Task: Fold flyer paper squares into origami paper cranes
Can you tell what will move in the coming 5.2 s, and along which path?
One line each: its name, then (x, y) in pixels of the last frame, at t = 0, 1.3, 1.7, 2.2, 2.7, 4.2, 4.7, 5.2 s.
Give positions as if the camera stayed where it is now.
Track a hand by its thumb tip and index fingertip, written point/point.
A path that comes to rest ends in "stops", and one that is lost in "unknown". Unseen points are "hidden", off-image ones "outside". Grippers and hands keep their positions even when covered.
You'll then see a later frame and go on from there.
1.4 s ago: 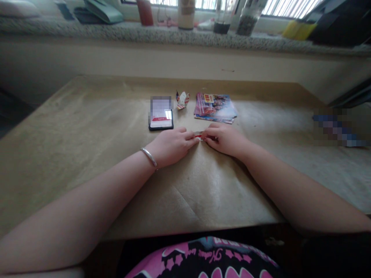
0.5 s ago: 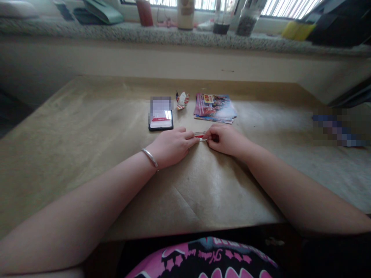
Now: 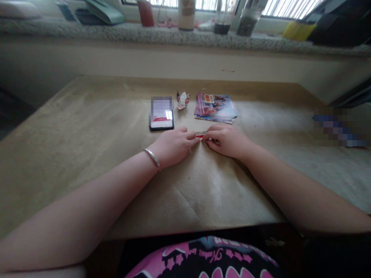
left hand: (190, 146)/(199, 141) (190, 146)/(199, 141) (185, 144)/(195, 143) (185, 144)/(194, 143) (188, 144)/(193, 143) (184, 144)/(188, 143) (189, 143)/(193, 142) (192, 140)/(197, 133)
right hand: (208, 141)/(203, 143) (214, 140)/(209, 142) (207, 144)/(199, 143) (204, 144)/(197, 143) (199, 141)/(196, 140) (212, 142)/(209, 144) (210, 138)/(208, 138) (202, 139)/(201, 140)

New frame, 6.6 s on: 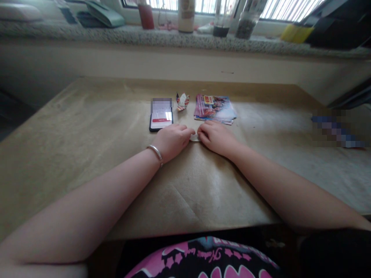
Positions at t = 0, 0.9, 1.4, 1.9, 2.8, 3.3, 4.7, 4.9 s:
right hand: (199, 133)/(198, 136) (200, 136)/(200, 136) (198, 140)/(198, 140) (204, 141)/(205, 143) (210, 142)/(208, 140) (201, 140)/(203, 143) (202, 137)/(204, 137) (202, 136)/(205, 134)

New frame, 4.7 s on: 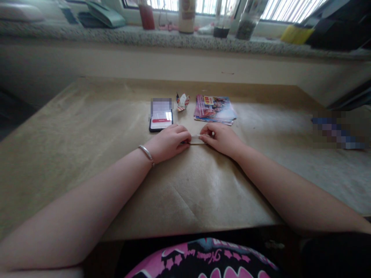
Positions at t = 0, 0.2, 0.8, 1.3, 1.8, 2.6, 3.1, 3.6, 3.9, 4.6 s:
left hand: (189, 144)/(190, 143) (188, 143)/(189, 143) (187, 139)/(187, 139) (187, 139)/(188, 140) (187, 140)/(188, 142) (190, 142)/(191, 141) (190, 145)/(192, 146) (193, 151)/(197, 146) (194, 151)/(198, 145) (191, 146)/(191, 144)
right hand: (201, 138)/(203, 137) (202, 137)/(204, 135) (200, 137)/(201, 138) (200, 137)/(199, 140) (194, 141)/(198, 141) (198, 143)/(198, 145) (201, 140)/(201, 142) (203, 138)/(200, 139) (199, 138)/(197, 135) (199, 140)/(198, 142)

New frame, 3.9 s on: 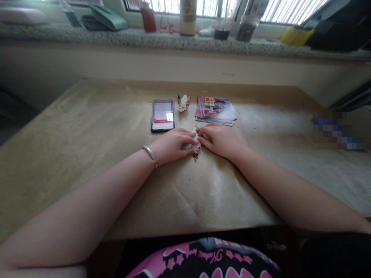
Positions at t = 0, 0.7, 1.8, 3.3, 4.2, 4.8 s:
left hand: (195, 151)/(198, 145) (192, 146)/(192, 144) (190, 145)/(189, 146) (190, 142)/(190, 144) (192, 140)/(187, 141) (190, 143)/(193, 143)
right hand: (199, 138)/(198, 136) (199, 141)/(198, 143) (200, 143)/(199, 146) (201, 144)/(201, 145) (197, 140)/(203, 141) (199, 139)/(199, 136)

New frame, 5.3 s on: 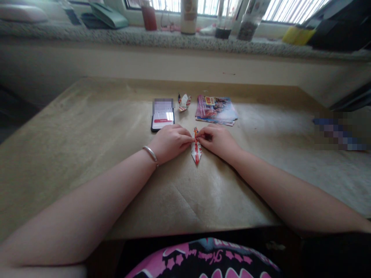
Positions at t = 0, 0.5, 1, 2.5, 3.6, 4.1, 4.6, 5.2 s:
red and white folded flyer paper: (197, 147) (196, 147) (196, 147) (198, 149) (197, 143) (197, 141) (198, 139) (200, 142)
left hand: (191, 142)/(194, 143) (192, 143)/(192, 144) (192, 143)/(191, 144) (193, 141)/(195, 135) (194, 144)/(192, 142) (193, 141)/(196, 138) (191, 139)/(192, 140) (194, 142)/(192, 144)

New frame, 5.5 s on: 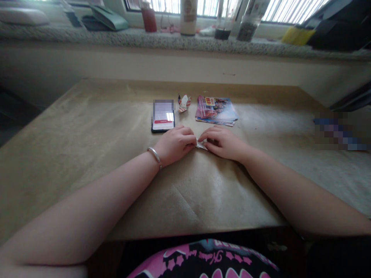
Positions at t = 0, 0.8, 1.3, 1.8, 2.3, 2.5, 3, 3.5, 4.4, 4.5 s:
red and white folded flyer paper: (200, 144) (198, 148) (197, 141) (199, 141) (197, 138) stops
right hand: (206, 145)/(199, 145) (201, 148)/(200, 147) (202, 146)/(202, 149) (205, 145)/(202, 146) (202, 145)/(200, 145) (201, 143)/(203, 147) stops

